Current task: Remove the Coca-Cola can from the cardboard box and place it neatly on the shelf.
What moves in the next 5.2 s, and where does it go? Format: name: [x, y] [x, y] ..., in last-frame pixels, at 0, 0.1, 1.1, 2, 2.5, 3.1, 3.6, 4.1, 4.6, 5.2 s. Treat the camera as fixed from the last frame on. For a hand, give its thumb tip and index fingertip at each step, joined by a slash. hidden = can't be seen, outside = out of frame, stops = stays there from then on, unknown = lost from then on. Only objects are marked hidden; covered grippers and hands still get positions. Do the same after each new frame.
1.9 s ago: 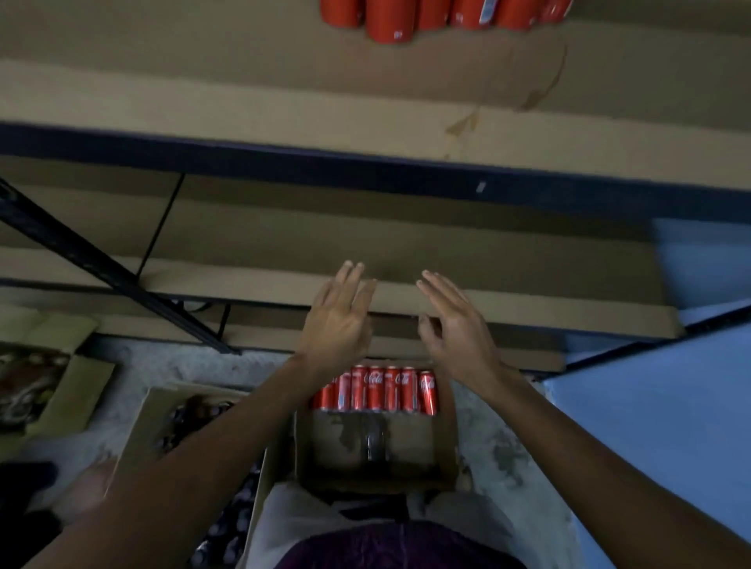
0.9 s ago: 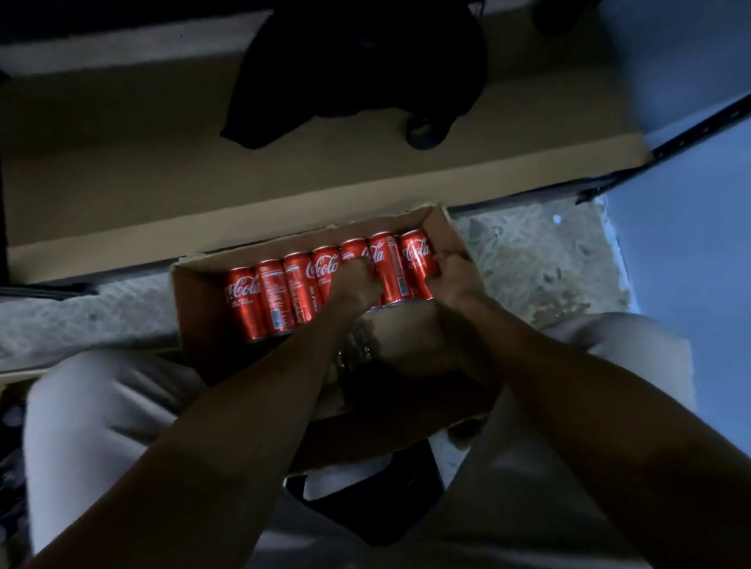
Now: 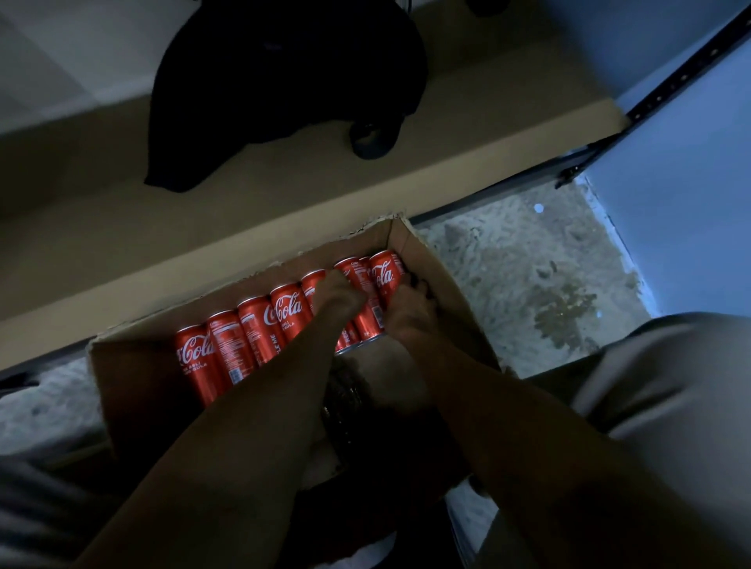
red Coca-Cola can: [361, 299] [357, 283] hidden hidden hidden hidden hidden hidden hidden hidden
red Coca-Cola can: [390, 279] [389, 279] [406, 315] [365, 337] [331, 415] [352, 372] [350, 353] hidden hidden hidden
left hand: [367, 291]/[338, 282] [367, 293]/[332, 272] [398, 296]/[349, 269] [342, 341]/[299, 286] [311, 418]/[244, 351] [319, 395]/[240, 319] [283, 405]/[127, 240] unknown
right hand: [376, 307]/[408, 274] [375, 307]/[410, 271] [382, 347]/[406, 341] [354, 383]/[366, 319] [315, 408]/[343, 344] [335, 386]/[374, 306] [322, 414]/[374, 262] unknown

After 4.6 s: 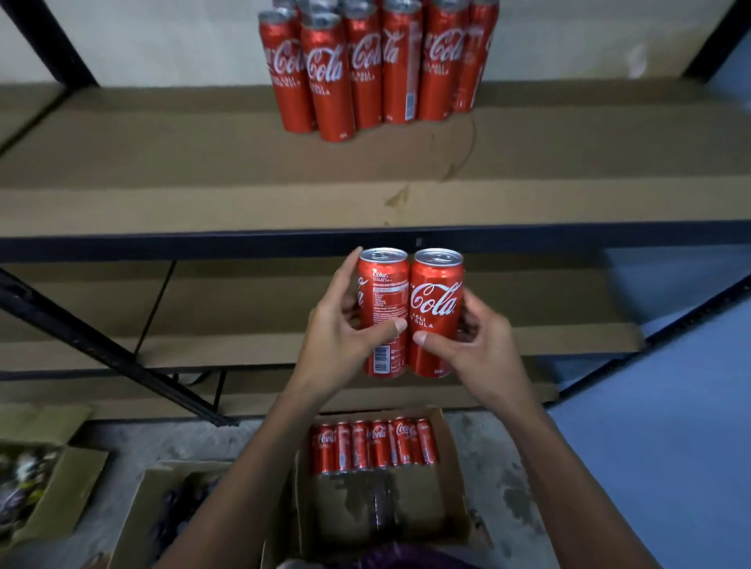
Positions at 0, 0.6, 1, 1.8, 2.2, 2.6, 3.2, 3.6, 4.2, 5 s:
red Coca-Cola can: [384, 311] [377, 167] [376, 147] [369, 114] [364, 86] [364, 84] [364, 89] [364, 89] hidden hidden
red Coca-Cola can: [435, 311] [445, 167] [436, 144] [418, 117] [408, 89] [406, 80] [406, 83] [406, 83] hidden hidden
left hand: [401, 322]/[358, 249] [402, 187]/[349, 85] [401, 171]/[346, 81] [381, 171]/[362, 140] [369, 143]/[353, 140] [367, 138]/[359, 144] [353, 176]/[357, 174] [357, 264]/[353, 220] [349, 426]/[349, 412] [364, 456]/[360, 443]
right hand: [414, 335]/[437, 283] [416, 205]/[444, 142] [412, 183]/[436, 122] [416, 169]/[434, 133] [407, 140]/[422, 122] [405, 129]/[424, 121] [419, 183]/[419, 168] [416, 262]/[418, 223] [406, 404]/[408, 384] [403, 444]/[407, 440]

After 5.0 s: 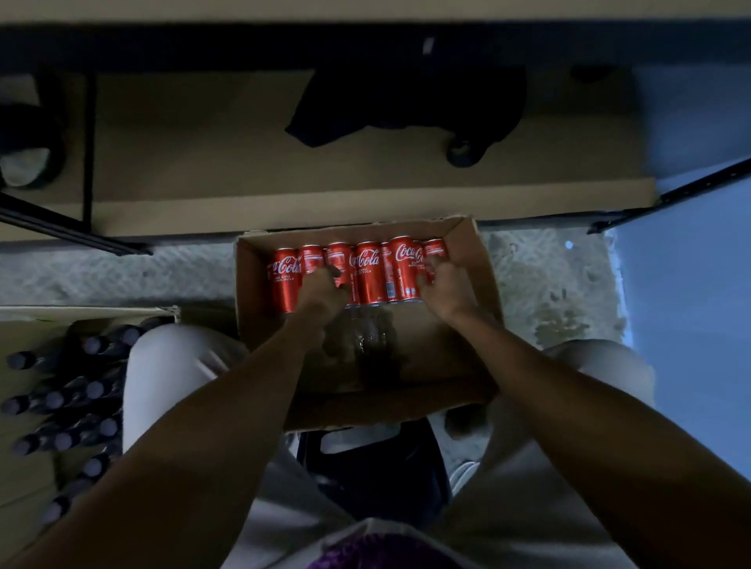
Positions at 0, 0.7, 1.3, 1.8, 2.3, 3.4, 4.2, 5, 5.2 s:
red Coca-Cola can: [340, 267] [341, 267] [344, 268] [348, 275] [362, 304] [362, 310] [388, 256] hidden hidden
red Coca-Cola can: [406, 267] [407, 263] [403, 258] [404, 280] [391, 321] [397, 366] [640, 242] hidden hidden
left hand: [345, 292]/[338, 272] [353, 284]/[341, 278] [364, 290]/[327, 260] [364, 288]/[329, 263] [375, 321]/[354, 287] [382, 326]/[354, 280] [422, 301]/[370, 229] unknown
right hand: [415, 273]/[420, 266] [401, 288]/[413, 276] [394, 290]/[419, 274] [392, 309]/[409, 293] [373, 335]/[389, 300] [387, 320]/[404, 289] [419, 291]/[445, 244] unknown

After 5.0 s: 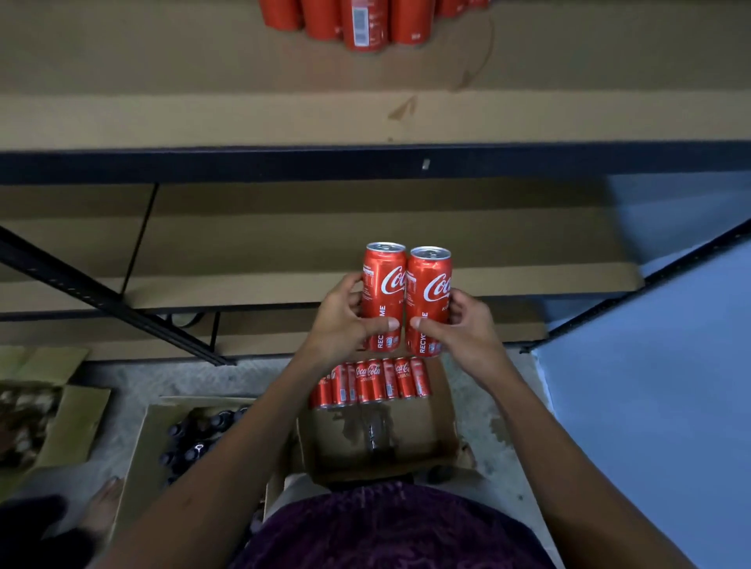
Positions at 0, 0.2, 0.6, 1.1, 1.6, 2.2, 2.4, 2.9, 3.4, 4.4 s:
red Coca-Cola can: [383, 296] [382, 257] [384, 128] outside outside outside outside outside outside hidden
red Coca-Cola can: [427, 300] [433, 261] [457, 140] outside outside outside outside outside outside hidden
left hand: [399, 325]/[377, 276] [399, 291]/[371, 235] [406, 184]/[374, 99] [477, 49]/outside [505, 1]/outside outside outside/[475, 7] [471, 37]/[473, 25] [456, 110]/[445, 105] [358, 376]/[358, 372]
right hand: [413, 322]/[425, 292] [415, 287]/[432, 250] [431, 182]/[450, 130] [493, 43]/outside [512, 18]/outside [517, 12]/outside [515, 12]/outside [513, 38]/[514, 18] [501, 109]/[492, 105] [413, 350]/[412, 340]

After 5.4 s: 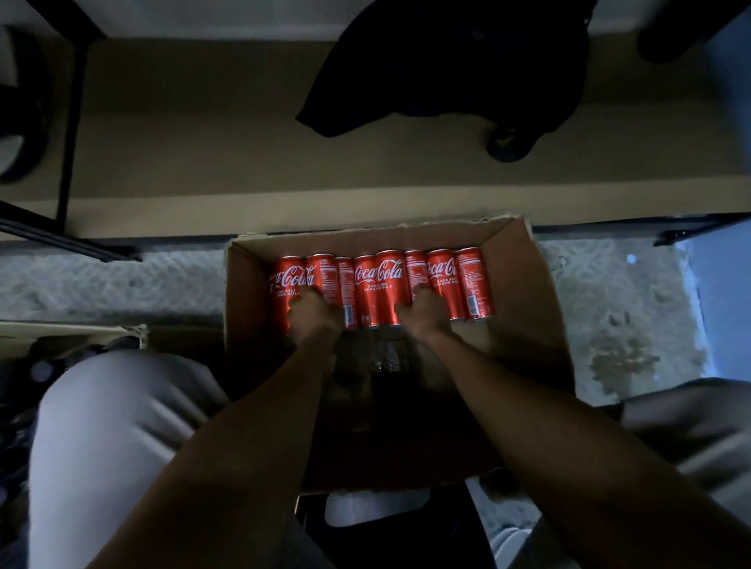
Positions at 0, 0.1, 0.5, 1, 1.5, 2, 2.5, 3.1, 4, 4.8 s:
red Coca-Cola can: [324, 282] [324, 282] [324, 284] [344, 301] [382, 341] [390, 382] [385, 335] [418, 263] hidden hidden
red Coca-Cola can: [392, 285] [390, 286] [390, 282] [392, 295] [426, 331] [444, 386] [441, 322] [489, 255] hidden hidden
left hand: [346, 306]/[311, 294] [347, 304]/[307, 287] [348, 319]/[304, 282] [377, 322]/[340, 293] [397, 380]/[378, 315] [415, 422]/[390, 362] [416, 377]/[381, 326] [468, 301]/[408, 234] unknown
right hand: [394, 305]/[405, 299] [389, 304]/[405, 298] [374, 316]/[411, 289] [381, 319]/[391, 304] [416, 368]/[427, 312] [411, 422]/[433, 363] [417, 363]/[434, 312] [467, 287]/[482, 238] unknown

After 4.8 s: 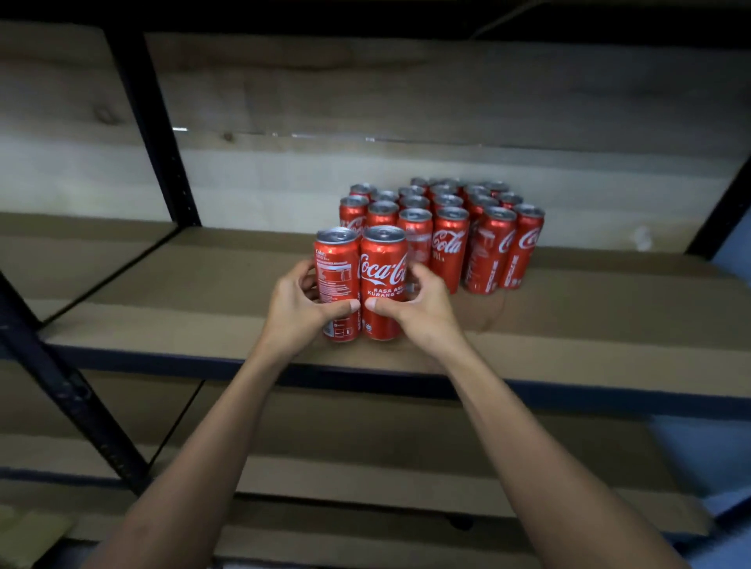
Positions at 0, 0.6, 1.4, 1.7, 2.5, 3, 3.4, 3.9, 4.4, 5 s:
red Coca-Cola can: [338, 284] [334, 261] [334, 254] [333, 256] [333, 256] hidden hidden hidden hidden hidden
red Coca-Cola can: [383, 283] [369, 267] [363, 262] [364, 262] [364, 262] hidden hidden hidden hidden hidden
left hand: [359, 307]/[335, 269] [348, 275]/[324, 243] [332, 283]/[324, 259] [326, 301]/[315, 276] [349, 476]/[359, 433] outside outside outside outside outside
right hand: [368, 307]/[384, 264] [349, 288]/[379, 261] [357, 284]/[378, 276] [375, 307]/[382, 294] [407, 478]/[403, 440] outside outside outside outside outside

